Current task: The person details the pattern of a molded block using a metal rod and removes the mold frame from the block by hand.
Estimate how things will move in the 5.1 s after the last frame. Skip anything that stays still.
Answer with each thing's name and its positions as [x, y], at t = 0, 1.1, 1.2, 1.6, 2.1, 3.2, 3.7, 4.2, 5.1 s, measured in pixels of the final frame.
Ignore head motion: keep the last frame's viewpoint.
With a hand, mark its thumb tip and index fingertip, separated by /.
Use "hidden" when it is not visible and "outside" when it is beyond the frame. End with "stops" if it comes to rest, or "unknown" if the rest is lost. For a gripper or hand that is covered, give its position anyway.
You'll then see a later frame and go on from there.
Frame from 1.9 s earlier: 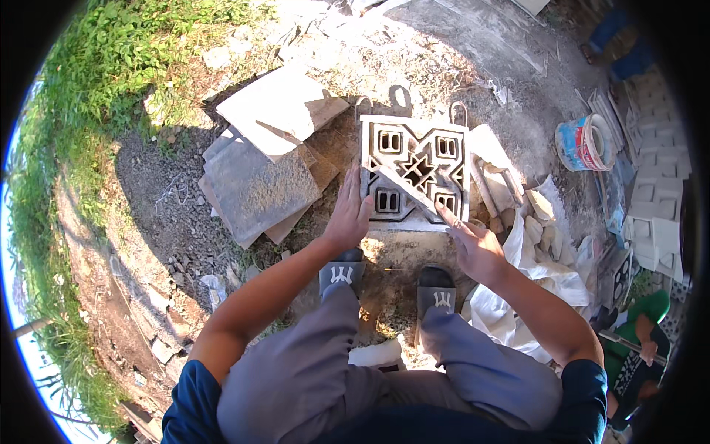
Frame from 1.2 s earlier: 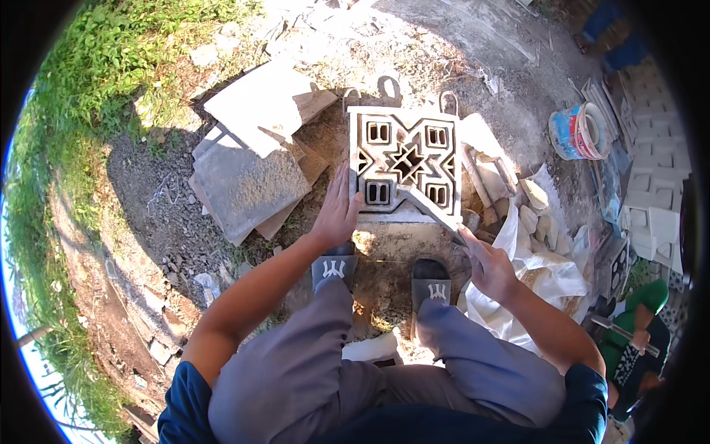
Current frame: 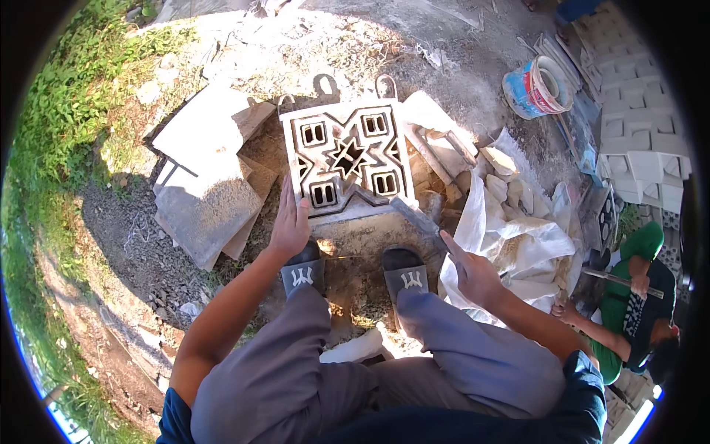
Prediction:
flat metal scraper with long handle: [430, 232] [419, 190] [421, 197] [417, 185] [459, 204] [454, 214] stops
thin metal rod: hidden hidden hidden hidden hidden [434, 156] [438, 158] [428, 163] [409, 174]
left hand: [306, 199]/[296, 175] [305, 202]/[297, 178] [304, 201]/[294, 176] [305, 198]/[291, 173] [326, 165]/[308, 123] [336, 166]/[316, 123] [339, 159]/[326, 116] [345, 147]/[333, 108] [353, 133]/[335, 108]
right hand: [459, 268]/[447, 234] [450, 223]/[436, 193] [448, 230]/[435, 199] [437, 225]/[426, 194] [471, 229]/[474, 214] [434, 155]/[433, 148] [425, 140]/[424, 143] [419, 153]/[410, 142] [396, 156]/[391, 170]

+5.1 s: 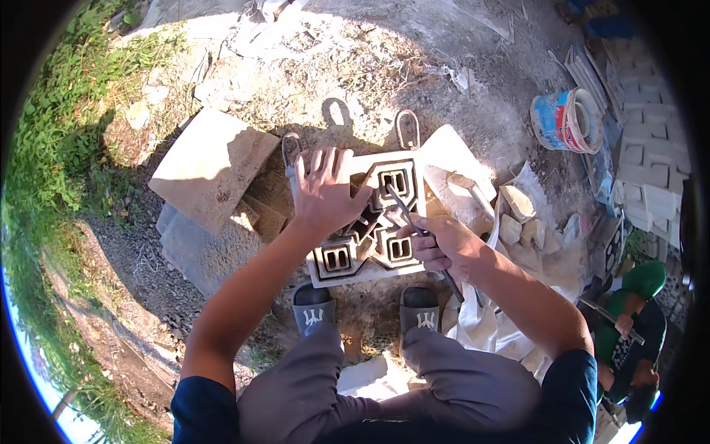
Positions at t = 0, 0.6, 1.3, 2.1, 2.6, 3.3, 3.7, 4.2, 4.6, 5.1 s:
thin metal rod: [425, 241] [410, 241] [406, 236] [408, 238] [407, 231] [412, 239] [422, 223] [440, 302] [409, 304] [378, 305]
left hand: [367, 182]/[348, 151] [352, 175]/[340, 165] [356, 172]/[345, 170] [368, 187]/[359, 159] [366, 188]/[354, 158] [358, 192]/[356, 157] [352, 258]/[337, 218] [368, 272]/[344, 224] [377, 271]/[351, 216] [377, 261]/[353, 214]
right hand: [413, 220]/[407, 235] [406, 224]/[402, 237] [397, 225]/[405, 232] [404, 224]/[408, 229] [402, 215]/[409, 214] [408, 231]/[394, 240] [413, 207]/[411, 213] [440, 291]/[425, 310] [408, 298]/[399, 321] [375, 300]/[366, 312]

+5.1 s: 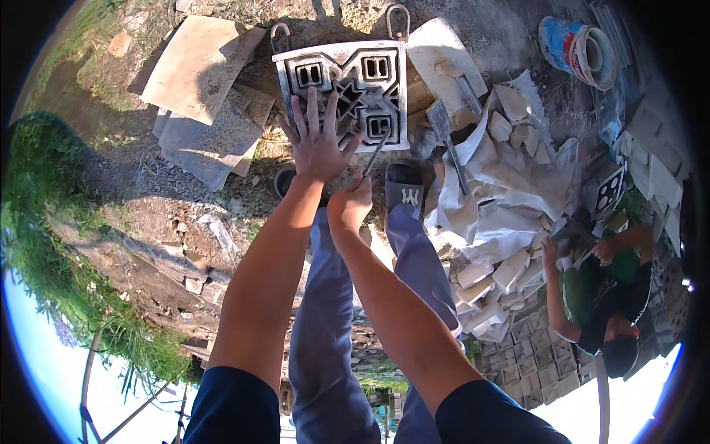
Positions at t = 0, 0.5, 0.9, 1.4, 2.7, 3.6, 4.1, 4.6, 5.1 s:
thin metal rod: [363, 178] [364, 182] [387, 172] [381, 178] [408, 107] [388, 119] [367, 144] [372, 136] [374, 135]
left hand: [362, 137]/[339, 93] [358, 106]/[360, 78] [359, 106]/[362, 79] [355, 105]/[357, 80] [334, 130]/[327, 87] [351, 111]/[330, 75] [300, 87]/[285, 83] [306, 89]/[306, 97] [306, 89]/[307, 97]
right hand: [359, 173]/[352, 184] [369, 163]/[364, 185] [386, 155]/[395, 166] [379, 170]/[372, 193] [416, 112]/[419, 112] [393, 134]/[389, 120] [357, 131]/[358, 143] [368, 121]/[375, 134] [371, 123]/[384, 135]

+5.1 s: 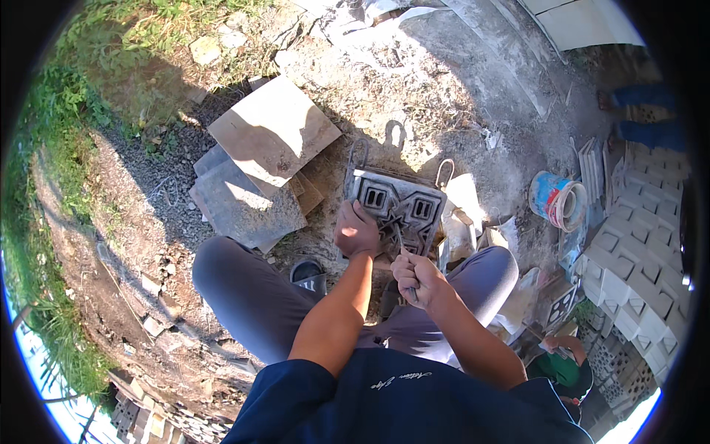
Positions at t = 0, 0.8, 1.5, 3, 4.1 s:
thin metal rod: [405, 260] [402, 271] [408, 272] [422, 258] [397, 271]
right hand: [403, 249]/[414, 262] [400, 241]/[405, 261] [404, 270]/[391, 268] [416, 241]/[390, 233] [393, 251]/[397, 265]

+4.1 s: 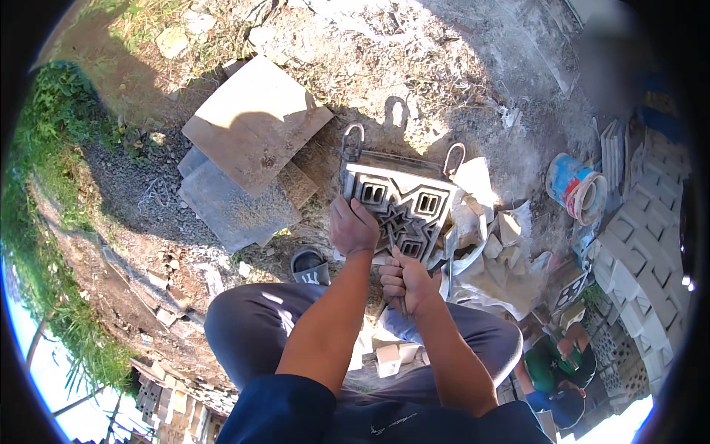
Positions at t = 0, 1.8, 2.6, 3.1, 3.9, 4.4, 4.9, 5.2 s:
thin metal rod: [397, 270] [399, 260] [410, 265] [426, 250] [438, 221] [389, 288] [370, 291] [347, 289]
left hand: [354, 199]/[347, 201] [354, 197]/[352, 201] [348, 200]/[345, 190] [346, 213]/[346, 204] [347, 218]/[346, 205] [345, 228]/[344, 216] [346, 228]/[345, 216] [340, 225]/[342, 221]
right hand: [394, 247]/[398, 264] [395, 242]/[391, 246] [401, 247]/[397, 253] [419, 239]/[402, 243] [446, 224]/[452, 220] [386, 284]/[385, 297] [375, 281]/[370, 300] [355, 277]/[344, 296]

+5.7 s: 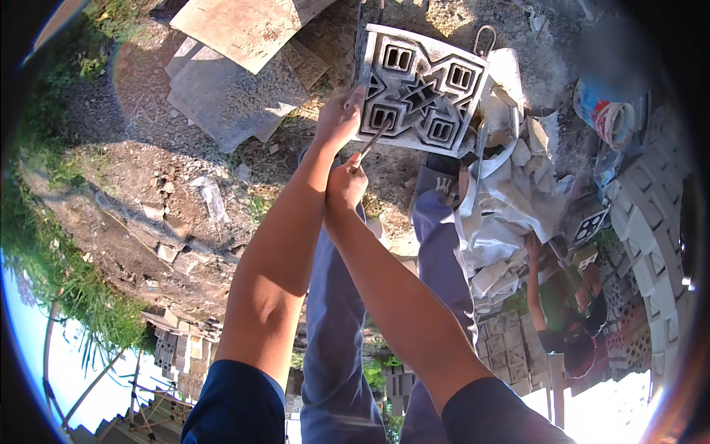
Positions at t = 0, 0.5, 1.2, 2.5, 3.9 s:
thin metal rod: [357, 164] [385, 175] [397, 165] [399, 167] [421, 167]
left hand: [362, 87]/[360, 95] [370, 79]/[366, 77] [370, 81]/[366, 94] [346, 84]/[357, 101] [355, 84]/[355, 66]
right hand: [360, 150]/[336, 166] [390, 154]/[392, 176] [398, 145]/[410, 163] [398, 152]/[387, 161] [425, 180]/[425, 173]

